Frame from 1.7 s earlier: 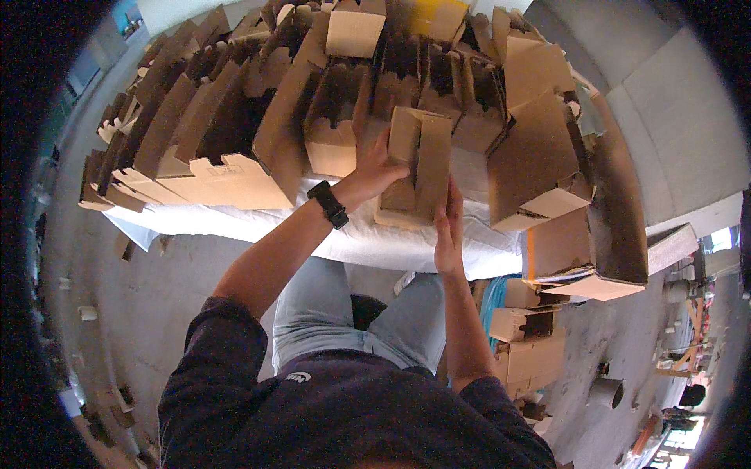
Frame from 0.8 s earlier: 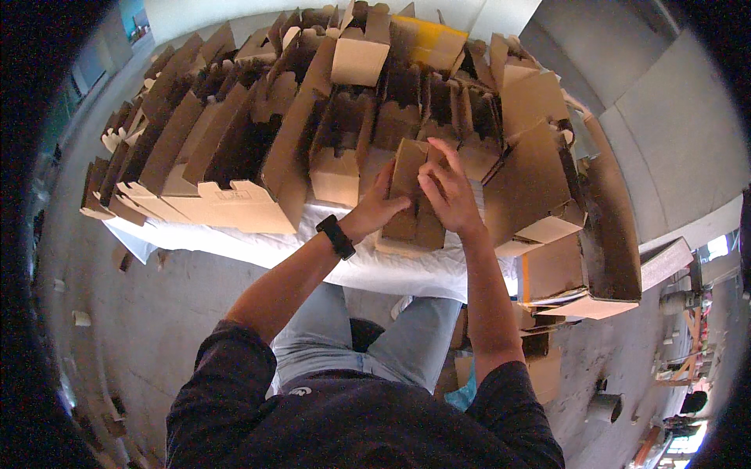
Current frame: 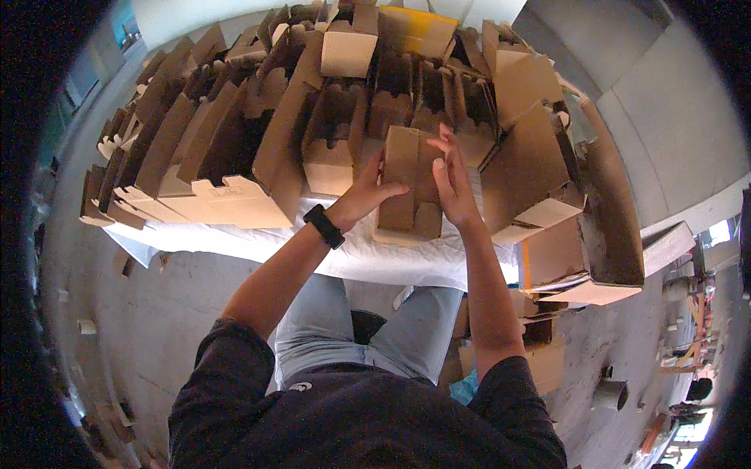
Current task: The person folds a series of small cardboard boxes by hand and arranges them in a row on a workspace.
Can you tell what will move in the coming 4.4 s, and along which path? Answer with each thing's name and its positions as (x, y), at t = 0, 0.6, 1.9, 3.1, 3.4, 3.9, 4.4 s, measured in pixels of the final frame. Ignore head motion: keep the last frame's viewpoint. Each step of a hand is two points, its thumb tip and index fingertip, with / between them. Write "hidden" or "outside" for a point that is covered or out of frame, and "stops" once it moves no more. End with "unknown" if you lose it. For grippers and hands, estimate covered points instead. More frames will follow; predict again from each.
small brown cardboard box: (411, 184) (411, 183) (410, 183) (434, 176) (404, 203) (403, 228) (388, 234)
left hand: (411, 189)/(391, 144) (405, 187)/(390, 146) (404, 185)/(388, 150) (387, 206)/(391, 173) (354, 232)/(365, 212) (355, 233)/(361, 217) (355, 238)/(357, 223)
right hand: (435, 161)/(433, 140) (441, 184)/(443, 162) (409, 223)/(425, 186) (425, 242)/(451, 201) (419, 259)/(423, 231) (439, 262)/(423, 243) (390, 302)/(407, 275)

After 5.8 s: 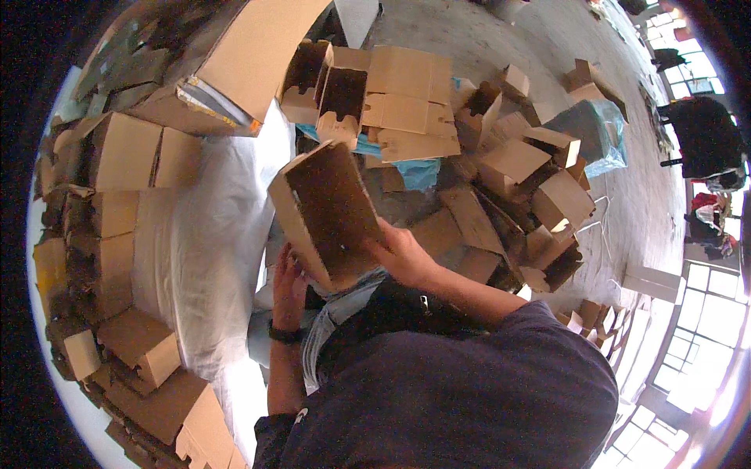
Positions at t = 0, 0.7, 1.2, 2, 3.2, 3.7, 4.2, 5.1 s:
small brown cardboard box: (326, 216) (440, 178) (539, 146) (506, 134) (501, 132) (499, 119) stops
foldable brown cardboard box blank: (410, 103) (410, 103) (410, 103) (410, 103) (410, 103) (412, 101) (412, 104) (468, 51)
left hand: (292, 262)/(291, 242) (330, 249)/(335, 238) (330, 248)/(335, 238) (332, 251)/(338, 242) (333, 253)/(338, 243) (330, 254)/(335, 244) stops
right hand: (367, 243)/(361, 220) (463, 212)/(462, 200) (547, 172)/(544, 170) (515, 136)/(513, 144) (508, 118)/(520, 126) (445, 137)/(448, 138) (452, 113)/(456, 118) (495, 118)/(493, 115)

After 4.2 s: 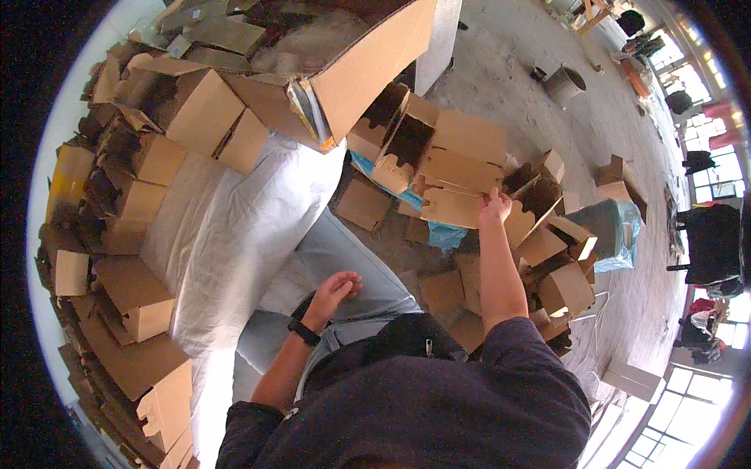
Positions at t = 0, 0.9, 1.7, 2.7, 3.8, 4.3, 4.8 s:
foldable brown cardboard box blank: (462, 169) (528, 138) (441, 116) (167, 305) (184, 289) (181, 287) (181, 295)
left hand: (349, 283)/(355, 276) (347, 281)/(353, 275) (331, 289)/(334, 279) (198, 336)/(171, 318) (211, 337)/(201, 305) (219, 331)/(199, 307) (199, 329)/(168, 320)
right hand: (493, 187)/(496, 192) (532, 203)/(530, 200) (462, 192)/(454, 174) (244, 339)/(215, 328) (218, 339)/(188, 295) (207, 329)/(180, 287) (211, 321)/(186, 287)

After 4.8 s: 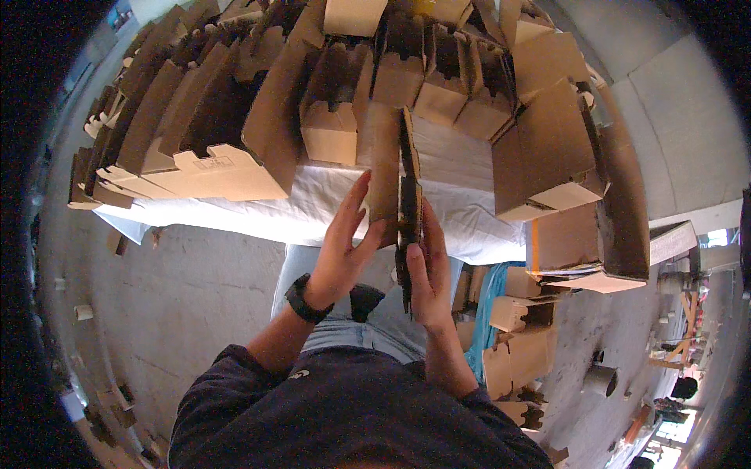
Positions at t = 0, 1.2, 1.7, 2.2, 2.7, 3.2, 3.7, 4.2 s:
foldable brown cardboard box blank: (399, 193) (428, 218) (420, 222) (464, 204) (448, 199) (447, 190) (427, 183) (424, 189)
left hand: (380, 229)/(362, 179) (341, 214)/(358, 156) (343, 207)/(339, 154) (369, 229)/(345, 166) (393, 226)/(373, 169) (378, 201)/(358, 155) (387, 204)/(355, 149) (388, 213)/(349, 150)
right hand: (407, 249)/(424, 207) (482, 251)/(508, 215) (453, 267)/(469, 245) (462, 247)/(499, 237) (440, 254)/(466, 229) (450, 246)/(482, 211) (426, 271)/(449, 233) (423, 271)/(466, 229)

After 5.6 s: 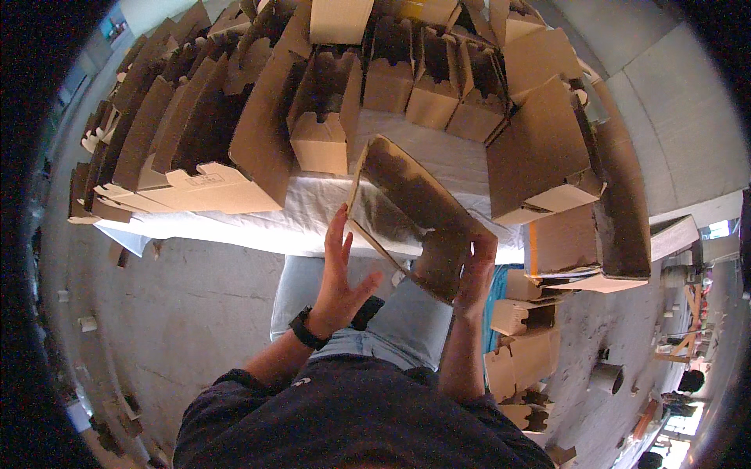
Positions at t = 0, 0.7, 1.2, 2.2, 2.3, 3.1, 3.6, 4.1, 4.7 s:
foldable brown cardboard box blank: (418, 219) (428, 227) (411, 211) (420, 202) (421, 203) (409, 200) (396, 201) stops
left hand: (379, 273)/(337, 213) (402, 281)/(395, 206) (367, 196)/(356, 138) (379, 172)/(394, 123) (380, 174)/(397, 138) (383, 178)/(383, 158) (387, 176)/(375, 166) (385, 175)/(374, 169) (384, 176)/(398, 146)
right hand: (478, 261)/(473, 225) (429, 289)/(461, 252) (445, 259)/(464, 229) (456, 242)/(470, 220) (459, 243)/(473, 221) (433, 266)/(459, 234) (403, 294)/(430, 245) (394, 294)/(406, 250) (396, 281)/(411, 236)

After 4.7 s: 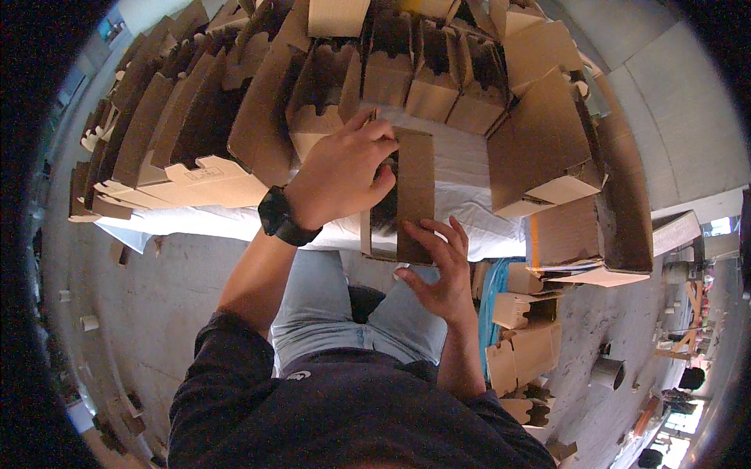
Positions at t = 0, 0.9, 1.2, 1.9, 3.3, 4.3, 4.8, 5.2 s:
left hand: (384, 167)/(397, 138) (375, 218)/(358, 164) (374, 221)/(358, 166) (374, 222)/(358, 168) (386, 211)/(356, 153) (380, 203)/(346, 145) (388, 221)/(350, 154) (395, 267)/(378, 189)
right hand: (396, 273)/(411, 227) (402, 272)/(415, 228) (415, 258)/(415, 229) (413, 248)/(438, 216) (407, 246)/(430, 211) (404, 256)/(429, 209) (399, 254)/(425, 212) (405, 256)/(418, 232)

